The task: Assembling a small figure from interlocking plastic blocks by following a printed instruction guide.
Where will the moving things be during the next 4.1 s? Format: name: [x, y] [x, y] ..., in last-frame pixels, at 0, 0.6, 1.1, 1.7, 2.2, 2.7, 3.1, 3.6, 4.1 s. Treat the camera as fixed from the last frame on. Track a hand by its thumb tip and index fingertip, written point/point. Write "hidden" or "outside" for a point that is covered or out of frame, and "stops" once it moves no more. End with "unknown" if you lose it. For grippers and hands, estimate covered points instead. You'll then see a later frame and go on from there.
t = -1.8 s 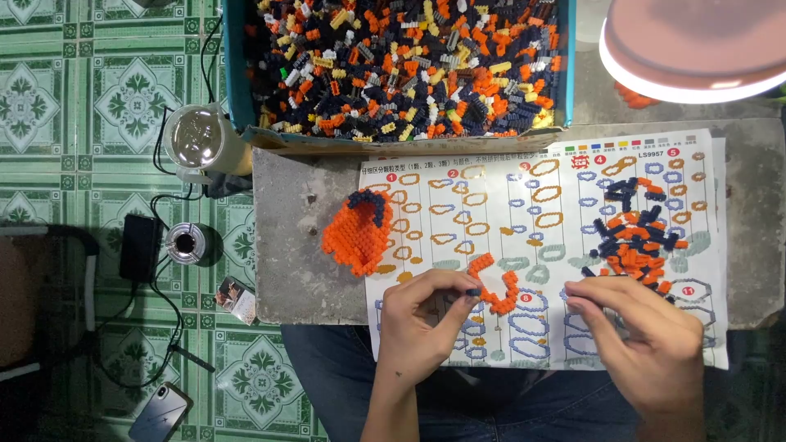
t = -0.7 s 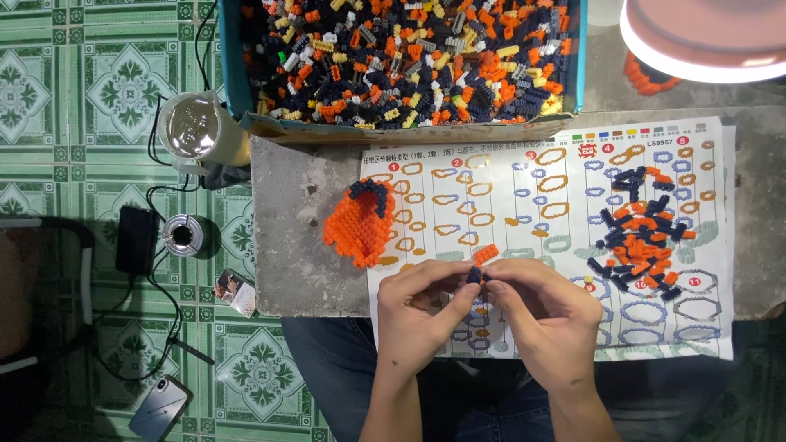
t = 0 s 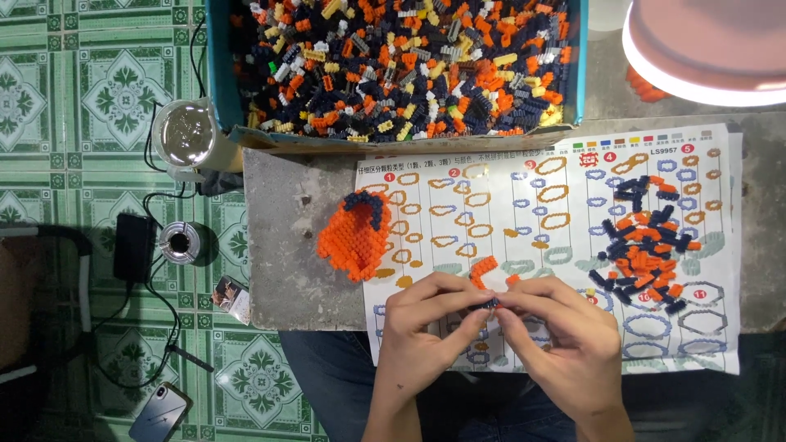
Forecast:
navy block assembly: [489, 303] [490, 306] [484, 308] [485, 305] [482, 310] [479, 310] [475, 307] stops
left hand: [488, 309]/[493, 293] [487, 310]/[488, 300] [481, 311]/[479, 303] [485, 312]/[482, 301] [481, 314]/[483, 305] [480, 312]/[481, 304] [479, 314]/[481, 302] stops
right hand: [499, 308]/[497, 295] [491, 311]/[500, 296] [485, 310]/[496, 296] [505, 321]/[509, 307] [506, 324]/[508, 313] [497, 330]/[502, 316] [531, 314]/[533, 302] [585, 309]/[593, 299] [593, 318]/[597, 309]

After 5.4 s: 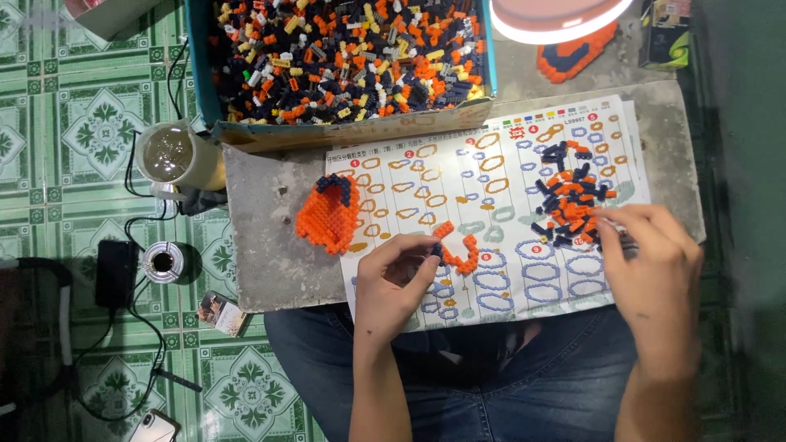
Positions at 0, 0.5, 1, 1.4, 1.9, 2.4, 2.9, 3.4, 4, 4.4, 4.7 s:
small navy block: hidden hidden hidden hidden [561, 238] [554, 229] [504, 246] [452, 240] [446, 242] [444, 246] [439, 250]
left hand: [436, 257]/[439, 244] [436, 257]/[438, 242] [435, 256]/[438, 241] [434, 257]/[436, 241] [434, 254]/[436, 240] [431, 250]/[433, 236] [433, 245]/[433, 228] [437, 249]/[436, 231] [439, 251]/[436, 235] [438, 252]/[438, 240] [438, 253]/[435, 246]
right hand: [603, 222]/[599, 211] [603, 203]/[601, 183] [616, 212]/[603, 196] [592, 242]/[594, 222] [556, 244]/[560, 227] [557, 231]/[557, 226] [514, 256]/[517, 239] [459, 243]/[453, 236] [451, 247]/[447, 237] [447, 252]/[448, 243] [444, 257]/[445, 248]

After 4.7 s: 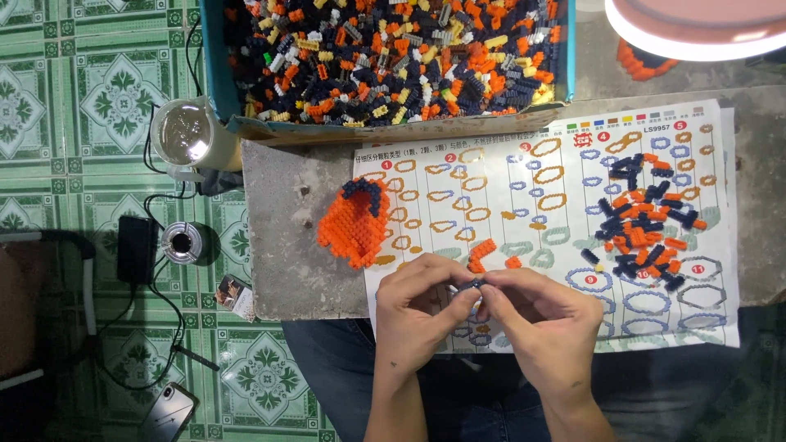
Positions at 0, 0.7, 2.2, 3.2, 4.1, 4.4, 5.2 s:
small navy block: [478, 282] [480, 283] [524, 278] [483, 277] [479, 281] [480, 283] hidden
right hand: [482, 288]/[484, 279] [483, 292]/[489, 280] [522, 293]/[532, 271] [493, 286]/[490, 278] [484, 286]/[484, 276] [485, 288]/[488, 279] [618, 251]/[621, 241]

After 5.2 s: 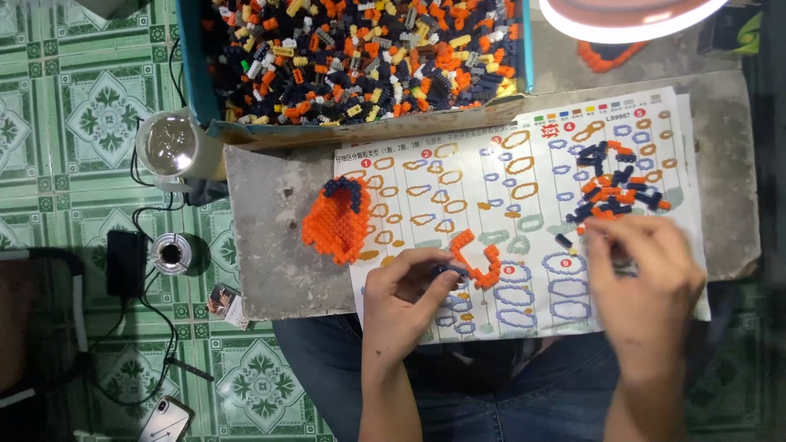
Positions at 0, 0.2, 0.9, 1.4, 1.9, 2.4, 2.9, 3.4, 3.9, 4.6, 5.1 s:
navy block assembly: [450, 270] [453, 268] [450, 261] [453, 257] [453, 255] [453, 251] [472, 258] [459, 243] [459, 245] [460, 247] [465, 250]
small navy block: hidden hidden hidden hidden hidden [546, 251] [502, 250] [482, 248] [479, 248] stops
left hand: [455, 274]/[455, 259] [449, 269]/[455, 257] [445, 264]/[452, 251] [447, 260]/[452, 246] [449, 259]/[452, 245] [450, 258]/[451, 241] [477, 262]/[486, 250] [457, 247]/[463, 236] [459, 248]/[459, 234] [465, 249]/[463, 237] [466, 254]/[464, 241]
right hand: [588, 233]/[590, 223] [606, 231]/[601, 208] [616, 265]/[622, 245] [632, 215]/[628, 197] [618, 201]/[613, 185] [541, 253]/[544, 246] [509, 258]/[504, 242] [489, 254]/[484, 240] stops

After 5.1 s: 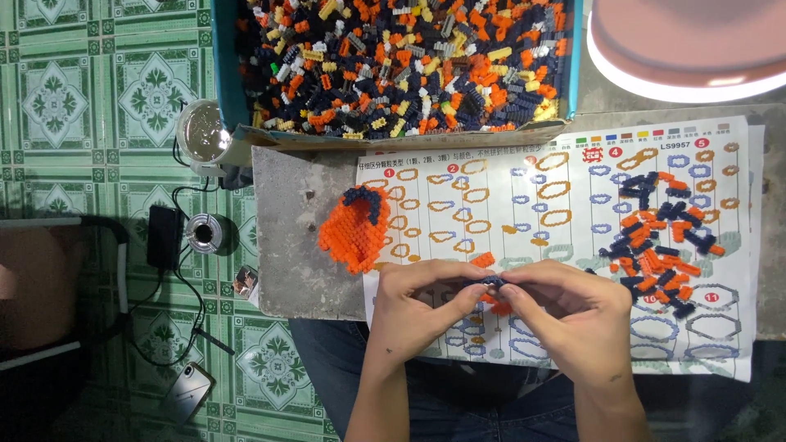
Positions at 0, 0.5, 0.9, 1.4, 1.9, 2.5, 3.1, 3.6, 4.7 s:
navy block assembly: [484, 282] [479, 288] [475, 294] [476, 291] [483, 291] [485, 282] [477, 279] [471, 272] [470, 275]
small navy block: hidden hidden hidden hidden hidden [646, 189] [643, 216] [511, 277] [495, 284]
left hand: [484, 289]/[484, 274] [483, 291]/[486, 281] [490, 297]/[485, 288] [489, 297]/[488, 282] [491, 294]/[496, 285] [485, 284]/[496, 274] [481, 282]/[491, 270] [475, 273]/[486, 263] [477, 276]/[478, 266]
right hand: [503, 289]/[503, 276] [500, 292]/[502, 278] [499, 292]/[500, 282] [499, 298]/[504, 285] [504, 294]/[507, 289] [669, 202]/[655, 183] [657, 219]/[650, 214] [522, 290]/[513, 275] [499, 296]/[501, 279]

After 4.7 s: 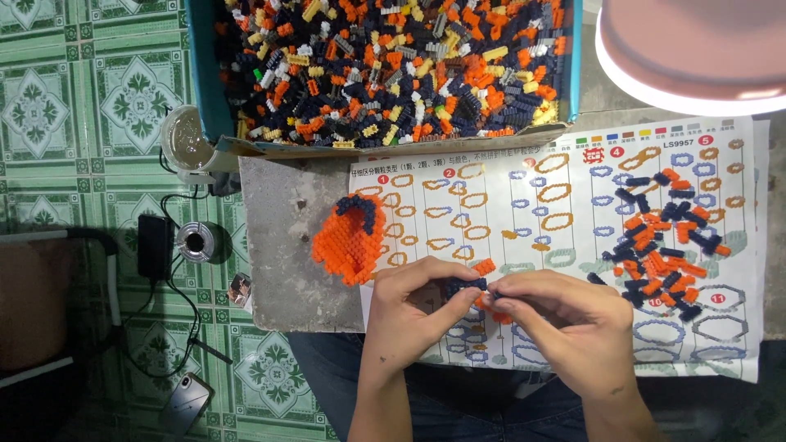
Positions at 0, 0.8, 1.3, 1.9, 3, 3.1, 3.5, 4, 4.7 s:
small navy block: [493, 295] [488, 291] [490, 289] [513, 286] [512, 280] [509, 279] [511, 280] [510, 283] [502, 289]
left hand: [474, 287]/[475, 276] [476, 291]/[475, 279] [476, 290]/[474, 276] [472, 283]/[472, 273] [470, 279]/[468, 258] [471, 280]/[467, 257] [474, 283]/[468, 262] [476, 284]/[469, 265] [477, 288]/[467, 273]
right hand: [497, 307]/[498, 289] [495, 298]/[493, 288] [497, 300]/[497, 283] [518, 290]/[517, 277] [517, 284]/[513, 276] [519, 283]/[513, 275] [520, 287]/[516, 277] [517, 288]/[515, 279] [506, 296]/[506, 283]

